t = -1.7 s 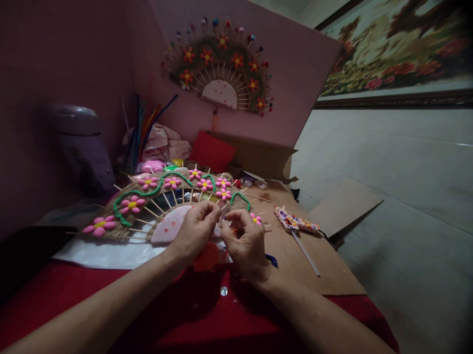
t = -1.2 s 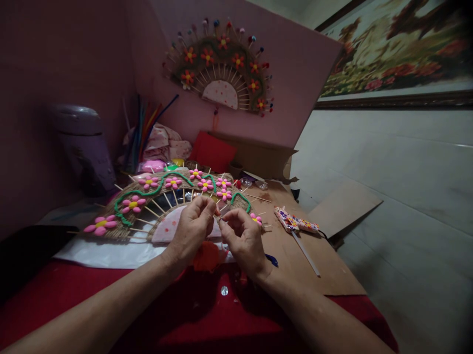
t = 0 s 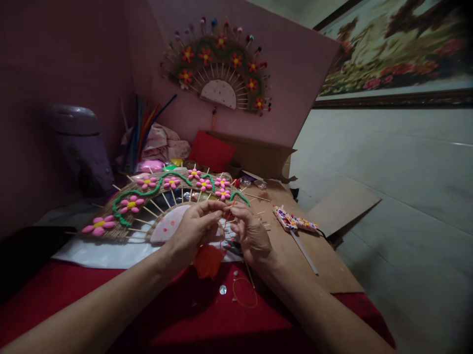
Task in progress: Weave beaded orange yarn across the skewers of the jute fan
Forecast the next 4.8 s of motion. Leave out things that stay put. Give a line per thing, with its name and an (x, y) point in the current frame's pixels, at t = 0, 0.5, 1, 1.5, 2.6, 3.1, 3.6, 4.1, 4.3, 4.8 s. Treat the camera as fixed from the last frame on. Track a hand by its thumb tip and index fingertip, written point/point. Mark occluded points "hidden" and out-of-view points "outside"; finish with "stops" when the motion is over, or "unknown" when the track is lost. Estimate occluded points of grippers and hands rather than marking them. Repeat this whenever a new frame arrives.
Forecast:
left hand: (227, 211)/(224, 209) (229, 217)/(227, 222) (227, 214)/(226, 223) (226, 216)/(218, 225) (219, 210)/(211, 218) (215, 206)/(208, 212) (225, 209)/(214, 220) (226, 209)/(220, 217) (225, 209)/(216, 218) (231, 214)/(221, 221)
right hand: (231, 211)/(229, 209) (232, 210)/(233, 207) (231, 207)/(233, 210) (241, 200)/(244, 204) (223, 215)/(222, 222) (266, 185)/(258, 188) (219, 217)/(217, 214) (229, 207)/(229, 212) (240, 196)/(231, 210) (255, 185)/(237, 202)

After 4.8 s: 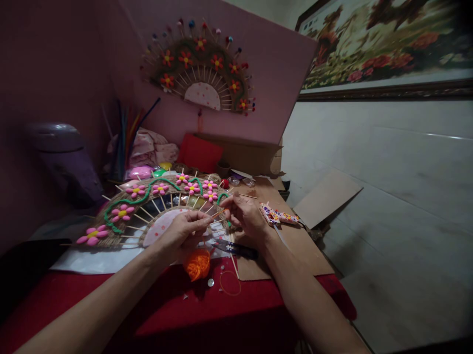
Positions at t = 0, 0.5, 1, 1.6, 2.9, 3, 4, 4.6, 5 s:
beaded orange yarn strand: (213, 217) (207, 213) (208, 216) (208, 215) (216, 215) (216, 215) (212, 214) (208, 214) (201, 215)
left hand: (214, 218)/(206, 225) (203, 211)/(195, 218) (207, 214)/(198, 224) (208, 217)/(205, 221) (217, 217)/(218, 218) (219, 220)/(220, 218) (212, 216)/(210, 223) (206, 213)/(204, 220) (202, 212)/(205, 213)
right hand: (235, 190)/(221, 206) (239, 187)/(232, 195) (210, 214)/(215, 218) (214, 211)/(219, 215) (218, 209)/(224, 214) (217, 210)/(222, 215) (217, 208)/(221, 213) (216, 211)/(219, 214) (211, 223)/(208, 225)

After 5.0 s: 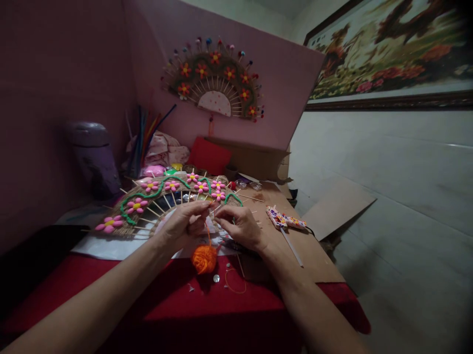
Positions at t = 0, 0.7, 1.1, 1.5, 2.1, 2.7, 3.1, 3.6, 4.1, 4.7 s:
beaded orange yarn strand: (210, 209) (217, 213) (216, 211) (216, 213) (218, 213) (217, 210) (216, 208) (219, 213) (216, 212) (215, 210)
left hand: (211, 205)/(214, 208) (220, 216)/(213, 220) (221, 212)/(216, 215) (219, 218)/(214, 220) (220, 214)/(219, 215) (218, 210)/(212, 215) (219, 208)/(214, 214) (220, 214)/(218, 217) (219, 212)/(215, 215) (219, 211)/(213, 215)
right hand: (219, 218)/(216, 220) (233, 199)/(230, 193) (220, 212)/(217, 214) (219, 215)/(216, 217) (219, 211)/(220, 217) (220, 212)/(218, 212) (221, 213)/(216, 212) (223, 211)/(225, 216) (220, 208)/(224, 215) (217, 210)/(217, 210)

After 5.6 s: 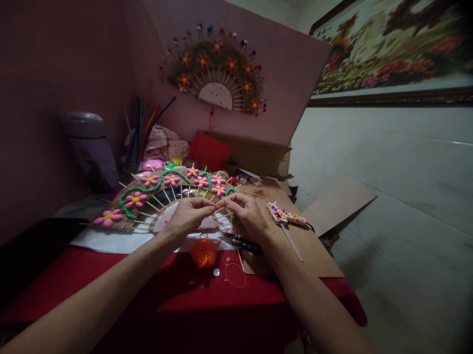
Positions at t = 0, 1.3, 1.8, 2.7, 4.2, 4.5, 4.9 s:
right hand: (224, 200)/(224, 207) (232, 193)/(220, 202) (227, 197)/(221, 198) (220, 210)/(216, 209) stops

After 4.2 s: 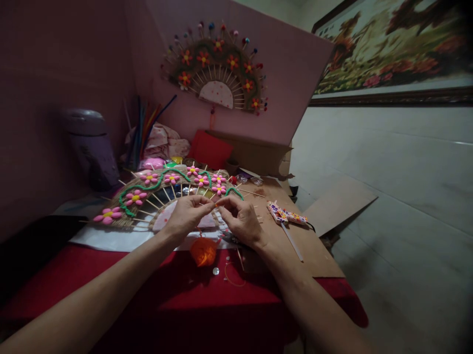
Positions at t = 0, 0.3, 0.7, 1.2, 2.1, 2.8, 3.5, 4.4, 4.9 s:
beaded orange yarn strand: (215, 205) (216, 205) (215, 205) (216, 204) (213, 203) (212, 210) (207, 211) (205, 207) (210, 208)
left hand: (219, 204)/(216, 210) (219, 205)/(217, 211) (219, 205)/(217, 211) (220, 200)/(214, 211) (215, 194)/(211, 207) (220, 202)/(223, 201) (213, 191)/(215, 194) (205, 188)/(213, 190) (216, 195)/(218, 199)
right hand: (219, 208)/(216, 208) (218, 209)/(216, 210) (218, 208)/(216, 210) (221, 205)/(218, 206) (223, 201)/(219, 207) (214, 215)/(210, 216) (217, 212)/(205, 207) (210, 218)/(204, 205) (212, 214)/(209, 214)

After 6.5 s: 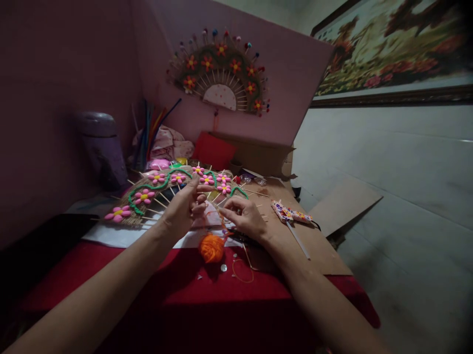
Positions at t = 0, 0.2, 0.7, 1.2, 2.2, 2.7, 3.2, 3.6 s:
jute fan with pink flowers: (183, 195) (183, 195) (183, 195) (183, 195) (191, 188) (203, 187) stops
beaded orange yarn strand: (214, 207) (215, 206) (214, 208) (222, 210) (201, 229) stops
left hand: (202, 174)/(214, 190) (194, 174)/(213, 188) (212, 178)/(234, 192) (229, 199)/(221, 211) (176, 209)/(173, 215) (188, 203)/(186, 208) (164, 223)/(168, 227) (167, 228)/(168, 238)
right hand: (221, 210)/(225, 214) (226, 206)/(224, 206) (213, 214)/(210, 214) (229, 207)/(225, 204) (219, 224)/(220, 213) (226, 213)/(227, 207) (230, 206)/(230, 208) (229, 204)/(229, 208)

